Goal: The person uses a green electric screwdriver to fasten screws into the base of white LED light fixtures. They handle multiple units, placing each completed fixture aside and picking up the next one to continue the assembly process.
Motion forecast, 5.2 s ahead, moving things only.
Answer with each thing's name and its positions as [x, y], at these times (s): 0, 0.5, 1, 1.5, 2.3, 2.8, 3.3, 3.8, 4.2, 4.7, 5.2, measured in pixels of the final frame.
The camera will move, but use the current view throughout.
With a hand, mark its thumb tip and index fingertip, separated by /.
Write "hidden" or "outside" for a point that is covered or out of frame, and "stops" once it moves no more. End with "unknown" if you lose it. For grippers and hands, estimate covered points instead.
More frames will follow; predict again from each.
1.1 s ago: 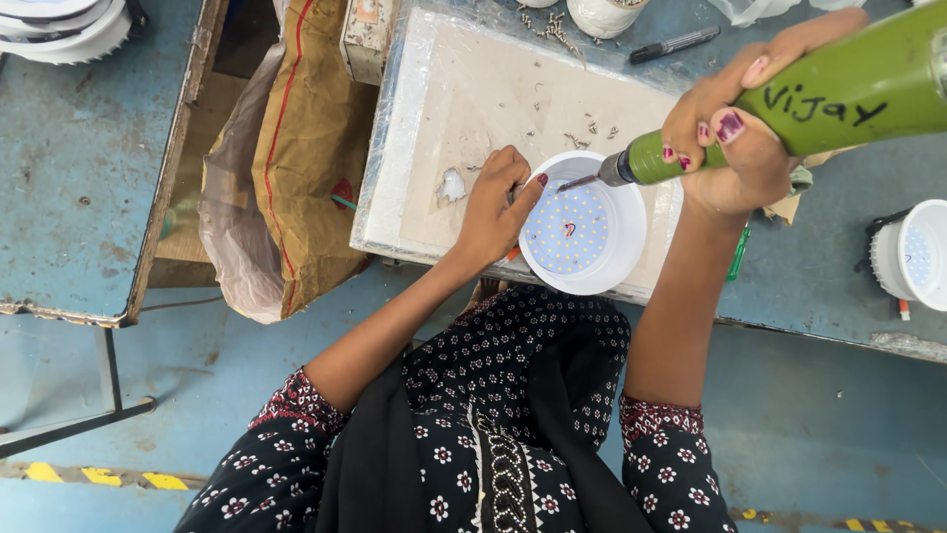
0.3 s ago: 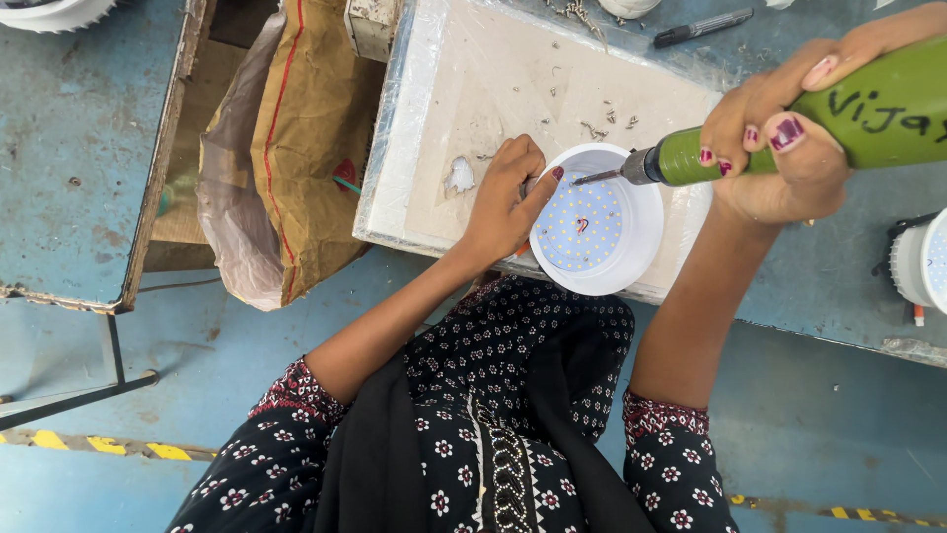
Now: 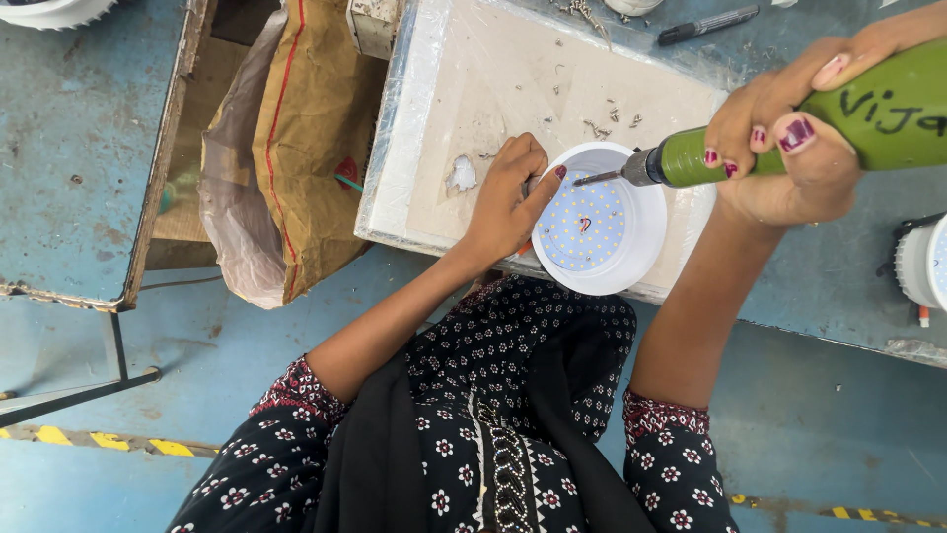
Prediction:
green electric screwdriver: [826, 121] [809, 113] [832, 66] outside hidden hidden hidden hidden outside outside [824, 126]
white round LED light fixture: [598, 218] [598, 216] [599, 221] [614, 238] [665, 157] [632, 170] [658, 191] [628, 228] [597, 219] [577, 233] [595, 230]
left hand: [560, 174]/[536, 185] [558, 173]/[536, 185] [559, 176]/[537, 184] [578, 253]/[573, 218] [581, 148]/[585, 155] [533, 137]/[572, 163] [635, 130]/[641, 145] [606, 235]/[596, 154] [574, 254]/[604, 196] [549, 263]/[584, 217] [575, 255]/[606, 205]
right hand: [799, 124]/[836, 64] [783, 90]/[869, 60] [753, 69]/[864, 33] outside outside [728, 227]/[769, 159] [746, 215]/[718, 184] [595, 272]/[613, 237] [578, 285]/[550, 298] unknown

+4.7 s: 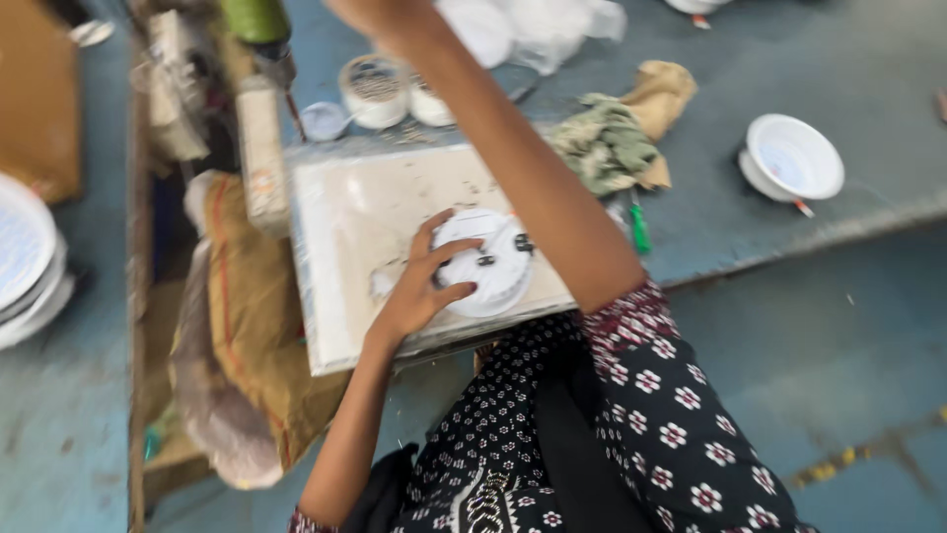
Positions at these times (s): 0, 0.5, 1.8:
green electric screwdriver: [260, 27] [573, 106] [606, 121]
white round LED light fixture: [482, 262] [490, 253] [493, 243]
left hand: [474, 295]/[480, 248] [487, 279]/[486, 231] [504, 258]/[501, 243]

